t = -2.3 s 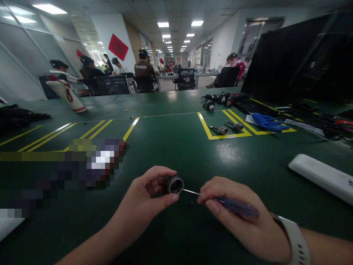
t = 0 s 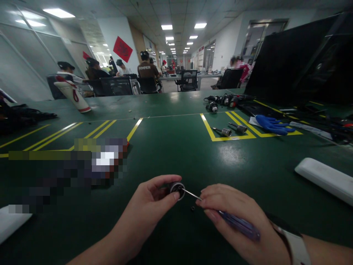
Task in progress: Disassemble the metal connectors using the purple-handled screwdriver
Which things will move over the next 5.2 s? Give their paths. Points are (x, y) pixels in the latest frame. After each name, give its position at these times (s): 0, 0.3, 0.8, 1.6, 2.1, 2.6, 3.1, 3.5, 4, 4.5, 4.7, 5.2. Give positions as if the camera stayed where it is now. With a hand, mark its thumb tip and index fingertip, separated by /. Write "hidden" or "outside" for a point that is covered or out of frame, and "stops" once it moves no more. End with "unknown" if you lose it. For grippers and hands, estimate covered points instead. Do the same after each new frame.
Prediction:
purple-handled screwdriver: (222, 214) (218, 223) (217, 236) (216, 240) (223, 204) (214, 194) (224, 220) (219, 228) (218, 237) (218, 238) (219, 239) (209, 220)
cylindrical metal connector: (177, 191) (177, 195) (177, 196) (177, 199) (174, 190) (174, 191) (177, 192) (177, 196) (176, 199) (177, 199) (176, 200) (192, 212)
small dark metal ring: (192, 208) (192, 208) (192, 208) (192, 208) (192, 208) (190, 218) (178, 191) hidden hidden hidden hidden hidden
left hand: (184, 192)/(183, 178) (183, 193)/(185, 183) (183, 193)/(186, 182) (180, 195)/(185, 185) (179, 191)/(178, 176) (179, 193)/(180, 176) (182, 195)/(183, 179) (183, 194)/(185, 183) (179, 194)/(185, 187) (180, 196)/(185, 188) (180, 195)/(185, 188) (198, 215)/(196, 181)
right hand: (210, 214)/(196, 210) (208, 222)/(192, 219) (208, 226)/(193, 233) (207, 228)/(196, 233) (207, 201)/(210, 218) (206, 184)/(209, 197) (211, 217)/(197, 217) (209, 222)/(193, 220) (207, 227)/(192, 229) (208, 226)/(192, 228) (210, 230)/(194, 232) (202, 224)/(201, 231)

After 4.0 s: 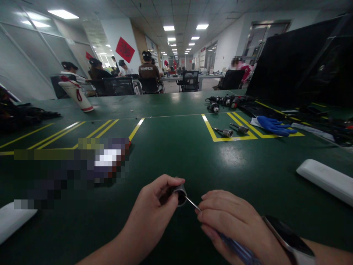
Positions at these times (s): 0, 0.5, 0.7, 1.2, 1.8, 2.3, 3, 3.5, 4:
purple-handled screwdriver: (221, 234) (220, 234) (222, 235) (211, 218) (243, 137) (233, 152) (206, 190) (213, 192) hidden
cylindrical metal connector: (180, 196) (180, 196) (180, 197) (197, 209) (241, 134) (242, 135) (247, 137) stops
cylindrical metal connector: (226, 133) (226, 133) (226, 133) (226, 133) (226, 133) (228, 131) (193, 190) (193, 194) (221, 160)
left hand: (181, 193)/(187, 185) (182, 194)/(188, 187) (182, 194)/(187, 187) (200, 213)/(198, 180) (193, 201)/(195, 181) (193, 204)/(197, 185) (181, 200)/(196, 184) (181, 199)/(191, 189) (209, 162)/(221, 157)
right hand: (209, 224)/(195, 226) (210, 223)/(194, 224) (212, 226)/(197, 228) (204, 221)/(203, 228) (244, 139)/(239, 137) (228, 132)/(230, 129) (193, 201)/(196, 196) (195, 199)/(207, 192) (241, 123)/(240, 120)

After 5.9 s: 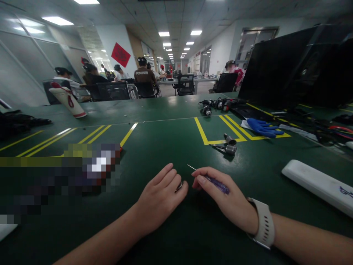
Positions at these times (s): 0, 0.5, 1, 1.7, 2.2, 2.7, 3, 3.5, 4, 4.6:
purple-handled screwdriver: (210, 179) (213, 189) (211, 197) (211, 208) (207, 228) (204, 236) (204, 236) (206, 233) (205, 234) (211, 221)
cylindrical metal connector: (179, 186) (169, 183) (165, 182) (171, 190) (171, 194) (172, 195) stops
left hand: (180, 188)/(186, 185) (163, 182)/(176, 172) (174, 191)/(175, 172) (175, 194)/(179, 178) (174, 193)/(180, 183) (174, 195)/(182, 184) (177, 196)/(183, 185) (177, 194)/(183, 184) (178, 196)/(184, 184) (178, 195)/(180, 184)
right hand: (198, 178)/(192, 178) (195, 181)/(201, 204) (190, 188)/(200, 212) (195, 203)/(189, 217) (192, 220)/(184, 232) (191, 225)/(182, 237) (192, 221)/(182, 230) (193, 221)/(185, 232) (193, 221)/(184, 231) (193, 211)/(185, 225)

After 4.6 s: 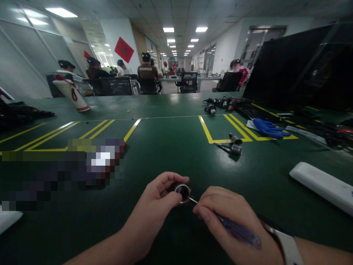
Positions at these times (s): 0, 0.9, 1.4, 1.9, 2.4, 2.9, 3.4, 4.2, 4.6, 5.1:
purple-handled screwdriver: (222, 220) (224, 194) (221, 212) (218, 229) (230, 192) (218, 192) (220, 182) (206, 210) (204, 213) (217, 211)
cylindrical metal connector: (181, 193) (184, 193) (183, 190) (181, 192) (179, 187) (177, 186) (178, 184) (172, 194) (174, 196) (168, 188)
small dark metal ring: (192, 197) (192, 197) (192, 197) (192, 197) (192, 197) (193, 199) (183, 195) hidden hidden (177, 197)
left hand: (186, 192)/(188, 181) (190, 200)/(191, 181) (187, 195)/(189, 179) (187, 194)/(188, 181) (185, 187)/(185, 177) (182, 186)/(183, 176) (183, 186)/(184, 174) (176, 195)/(176, 182) (179, 196)/(179, 183) (173, 186)/(173, 176)
right hand: (203, 209)/(195, 223) (203, 190)/(200, 209) (204, 204)/(201, 224) (204, 218)/(196, 231) (209, 188)/(211, 210) (201, 189)/(204, 206) (211, 174)/(208, 190) (189, 211)/(191, 231) (187, 213)/(188, 230) (198, 207)/(193, 223)

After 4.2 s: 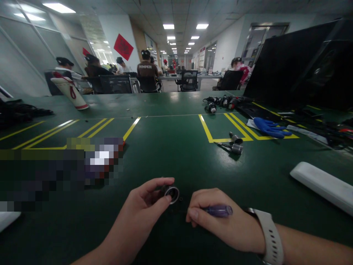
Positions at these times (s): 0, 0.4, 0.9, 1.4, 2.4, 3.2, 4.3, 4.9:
purple-handled screwdriver: (206, 211) (204, 213) (218, 213) (212, 219) (212, 228) (213, 213) (210, 223) (211, 225)
left hand: (176, 196)/(176, 182) (179, 197)/(179, 183) (173, 187)/(173, 176) (181, 198)/(181, 182) (178, 193)/(181, 183) (175, 196)/(181, 182) (175, 199)/(181, 188) (178, 195)/(181, 183)
right hand: (189, 212)/(191, 232) (186, 213)/(187, 231) (198, 208)/(192, 224) (194, 210)/(185, 221) (196, 218)/(184, 229) (195, 206)/(189, 223) (192, 215)/(189, 236) (194, 216)/(188, 234)

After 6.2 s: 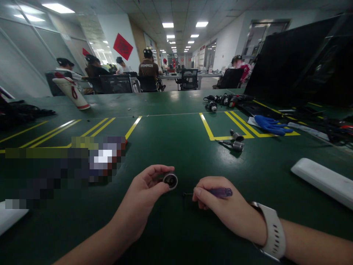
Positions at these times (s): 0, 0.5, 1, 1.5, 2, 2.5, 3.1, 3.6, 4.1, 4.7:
purple-handled screwdriver: (210, 193) (211, 182) (217, 196) (213, 206) (213, 222) (221, 162) (210, 138) (210, 142) (202, 150) (205, 144)
cylindrical metal connector: (170, 181) (172, 180) (178, 184) (176, 188) (177, 191) (171, 153) (175, 135) (177, 139) stops
left hand: (176, 180)/(174, 170) (176, 181)/(174, 169) (181, 188)/(181, 172) (176, 187)/(183, 174) (177, 188)/(185, 178) (175, 159)/(174, 142) (184, 137)/(179, 132) (187, 141)/(182, 141) stops
right hand: (196, 189)/(195, 207) (200, 176)/(201, 189) (199, 189)/(194, 206) (195, 199)/(189, 213) (196, 211)/(189, 227) (210, 157)/(202, 166) (205, 134)/(203, 136) (203, 139)/(201, 143) (194, 148)/(190, 149) (197, 142)/(194, 146)

